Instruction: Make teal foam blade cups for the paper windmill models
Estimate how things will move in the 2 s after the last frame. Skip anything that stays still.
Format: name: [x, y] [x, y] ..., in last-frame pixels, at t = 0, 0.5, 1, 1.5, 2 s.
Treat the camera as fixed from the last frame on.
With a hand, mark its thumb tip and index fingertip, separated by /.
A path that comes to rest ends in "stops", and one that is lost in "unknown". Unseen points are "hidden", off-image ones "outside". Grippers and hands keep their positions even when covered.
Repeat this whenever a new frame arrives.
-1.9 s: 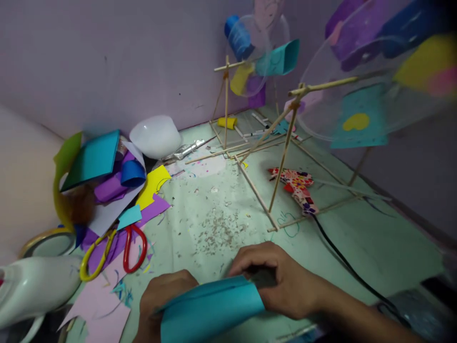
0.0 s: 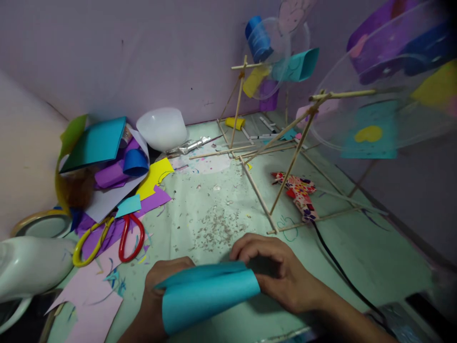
rolled teal foam sheet: [208, 295] [160, 269] [180, 275] [207, 282] [208, 281]
left hand: [199, 286]/[197, 297] [143, 257]/[155, 258] unknown
right hand: [249, 279]/[239, 267] [253, 257]/[243, 233] [249, 302]/[228, 229] [231, 290]/[231, 271] [230, 280]/[233, 271]

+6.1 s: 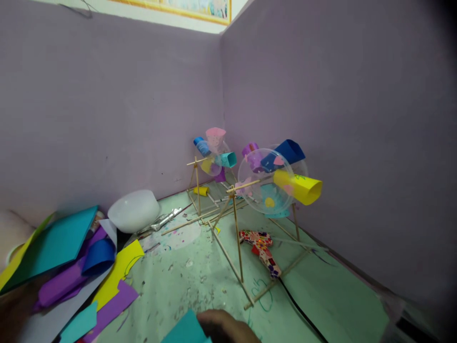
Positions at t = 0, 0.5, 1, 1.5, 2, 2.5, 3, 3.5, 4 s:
large clear windmill wheel with heart-decorated cups: [271, 178] [271, 178] [271, 178] [270, 167] [265, 173] [261, 174] [266, 173] [265, 179] [256, 177]

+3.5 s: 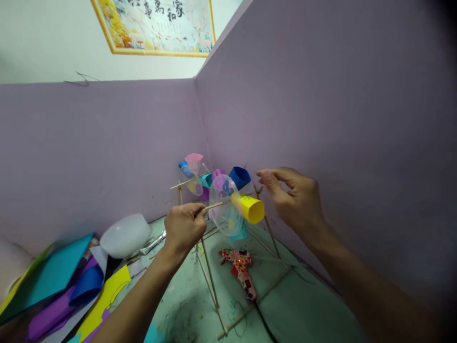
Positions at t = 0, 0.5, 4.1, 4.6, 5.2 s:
rolled teal foam sheet: [153, 335] [153, 335] [153, 335] outside outside
large clear windmill wheel with heart-decorated cups: [231, 202] [223, 200] [244, 197] stops
left hand: [205, 209]/[208, 210] [201, 208]/[197, 205] outside outside outside
right hand: [260, 174]/[254, 176] [256, 197]/[253, 180] [239, 304]/[245, 297] [167, 341]/[164, 325] [165, 314]/[165, 326]

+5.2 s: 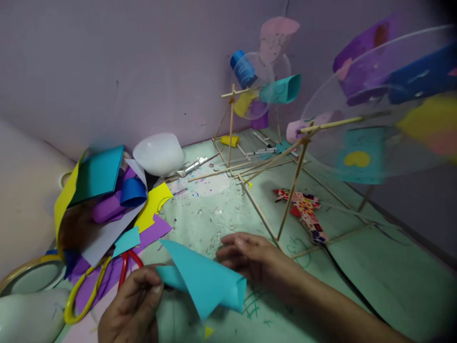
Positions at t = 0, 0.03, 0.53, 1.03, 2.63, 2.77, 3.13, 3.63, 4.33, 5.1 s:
rolled teal foam sheet: [204, 279] [205, 285] [219, 283] [210, 279] [216, 290] [216, 289] [219, 290] [224, 289] [231, 288] [220, 303]
left hand: [163, 288]/[158, 285] [163, 286]/[159, 284] [181, 294]/[180, 288] [188, 282]/[173, 285] unknown
right hand: [233, 237]/[223, 241] [231, 242]/[221, 247] [236, 291]/[210, 265] [228, 276]/[206, 267] [251, 288]/[225, 292] [248, 279]/[231, 283] [240, 281]/[237, 278] unknown

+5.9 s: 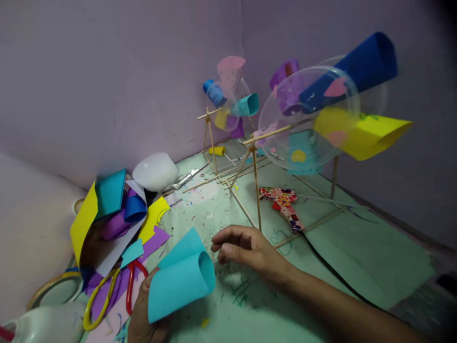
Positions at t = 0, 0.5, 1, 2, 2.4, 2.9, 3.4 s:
rolled teal foam sheet: [181, 276] [199, 283] [207, 272] [207, 259] [198, 277] [205, 263] [215, 247]
left hand: [164, 267]/[164, 268] [184, 283]/[177, 266] [169, 279]/[167, 273] [150, 274]/[157, 277] [143, 272]/[159, 271] [135, 283]/[141, 285] [135, 296]/[138, 291]
right hand: [220, 250]/[213, 244] [226, 267]/[214, 268] [221, 266]/[216, 262] [217, 261]/[218, 252] [212, 274]/[212, 265] [215, 267]/[215, 251] [221, 256]/[220, 237]

